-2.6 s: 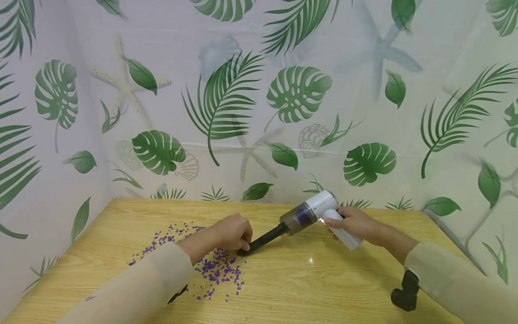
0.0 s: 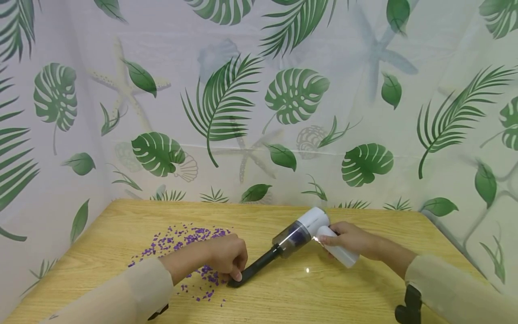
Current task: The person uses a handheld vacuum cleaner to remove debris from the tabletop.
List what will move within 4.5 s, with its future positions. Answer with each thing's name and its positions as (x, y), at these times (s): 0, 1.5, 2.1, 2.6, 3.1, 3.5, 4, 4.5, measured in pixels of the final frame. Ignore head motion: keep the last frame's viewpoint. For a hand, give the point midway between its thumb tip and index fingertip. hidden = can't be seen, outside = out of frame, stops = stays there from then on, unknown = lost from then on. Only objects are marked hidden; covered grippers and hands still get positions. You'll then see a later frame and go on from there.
white handheld vacuum cleaner: (297, 235) (341, 219) (298, 197) (292, 205) (289, 207) (287, 208) stops
left hand: (249, 268) (293, 252) (254, 211) (248, 216) (243, 220) (240, 220) (240, 222) (239, 226)
right hand: (323, 235) (362, 214) (322, 203) (317, 211) (314, 212) (312, 210) (312, 212) (313, 217)

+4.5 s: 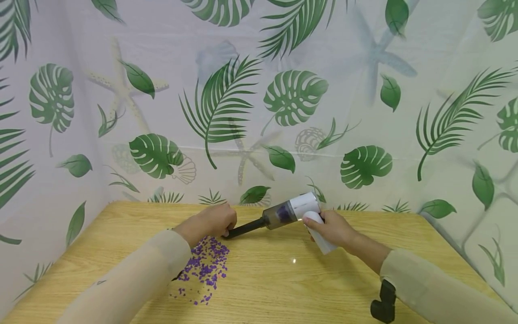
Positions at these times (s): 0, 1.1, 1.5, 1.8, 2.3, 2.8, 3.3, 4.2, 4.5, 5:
white handheld vacuum cleaner: (286, 213) (286, 218) (287, 219) (288, 221) (287, 223) (286, 227) (284, 231) (281, 236) (278, 239) (272, 245)
left hand: (238, 228) (237, 235) (237, 237) (237, 239) (236, 242) (234, 248) (232, 254) (228, 263) (225, 268) (216, 277)
right hand: (312, 219) (313, 221) (314, 224) (314, 226) (314, 228) (313, 231) (311, 233) (308, 237) (305, 240) (301, 246)

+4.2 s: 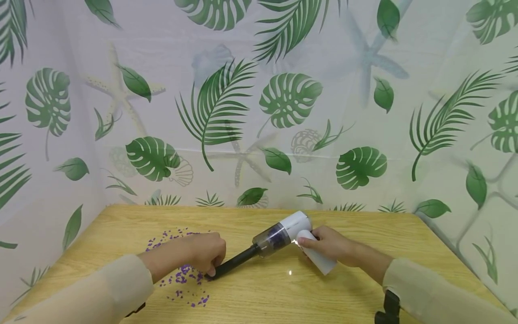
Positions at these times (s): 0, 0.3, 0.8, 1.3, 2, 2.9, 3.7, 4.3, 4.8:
white handheld vacuum cleaner: (278, 237) (275, 240) (268, 246) (270, 243) (286, 217) (287, 212) (278, 215) (276, 218) (272, 221)
left hand: (225, 264) (222, 269) (213, 279) (212, 272) (232, 225) (237, 214) (234, 221) (231, 224) (226, 228)
right hand: (304, 238) (301, 241) (297, 247) (298, 242) (309, 222) (309, 217) (303, 221) (301, 224) (298, 227)

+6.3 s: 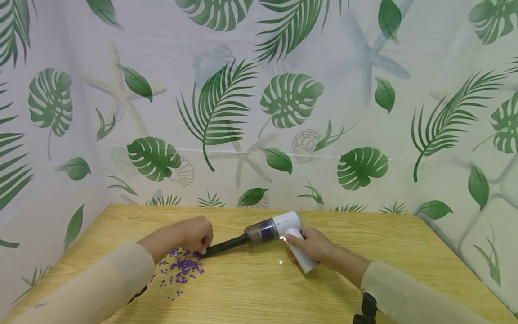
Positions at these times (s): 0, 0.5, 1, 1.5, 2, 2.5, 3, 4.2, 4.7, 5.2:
white handheld vacuum cleaner: (268, 230) (266, 234) (264, 237) (265, 233) (267, 218) (261, 213) (260, 216) (256, 224) (256, 225) (257, 231)
left hand: (218, 244) (215, 250) (211, 256) (208, 250) (216, 222) (220, 215) (217, 220) (211, 230) (210, 232) (209, 238)
right hand: (295, 235) (293, 238) (291, 240) (292, 235) (293, 223) (287, 218) (286, 221) (283, 229) (283, 231) (285, 236)

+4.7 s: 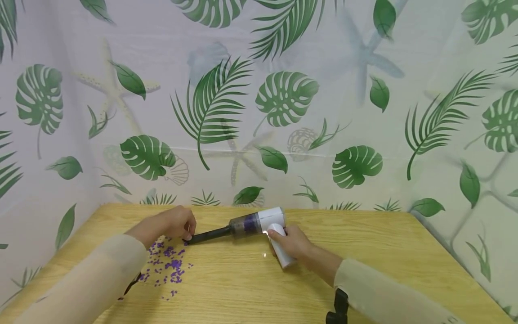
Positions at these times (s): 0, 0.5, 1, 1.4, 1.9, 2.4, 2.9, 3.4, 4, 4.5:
white handheld vacuum cleaner: (252, 224) (252, 230) (257, 236) (258, 242) (256, 235) (248, 219) (240, 213) (240, 212) (242, 215) (232, 217)
left hand: (205, 231) (204, 238) (206, 245) (207, 249) (201, 237) (199, 216) (197, 212) (199, 212) (199, 220) (190, 223)
right hand: (278, 230) (281, 235) (286, 241) (288, 248) (284, 242) (273, 227) (266, 219) (267, 218) (271, 222) (262, 224)

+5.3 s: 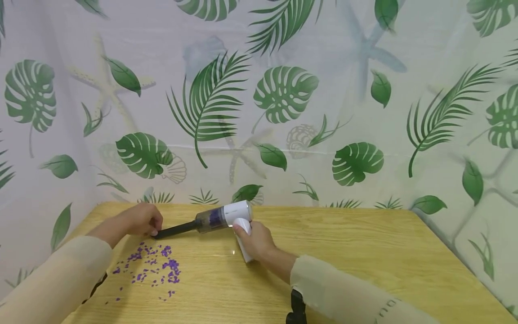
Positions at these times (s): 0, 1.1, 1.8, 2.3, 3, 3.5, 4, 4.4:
white handheld vacuum cleaner: (217, 219) (233, 224) (241, 227) (241, 231) (245, 237) (243, 245) (238, 254) (238, 240)
left hand: (175, 227) (186, 236) (192, 244) (191, 247) (192, 256) (187, 267) (181, 273) (186, 250)
right hand: (250, 223) (265, 228) (273, 231) (273, 234) (278, 241) (277, 248) (273, 256) (270, 245)

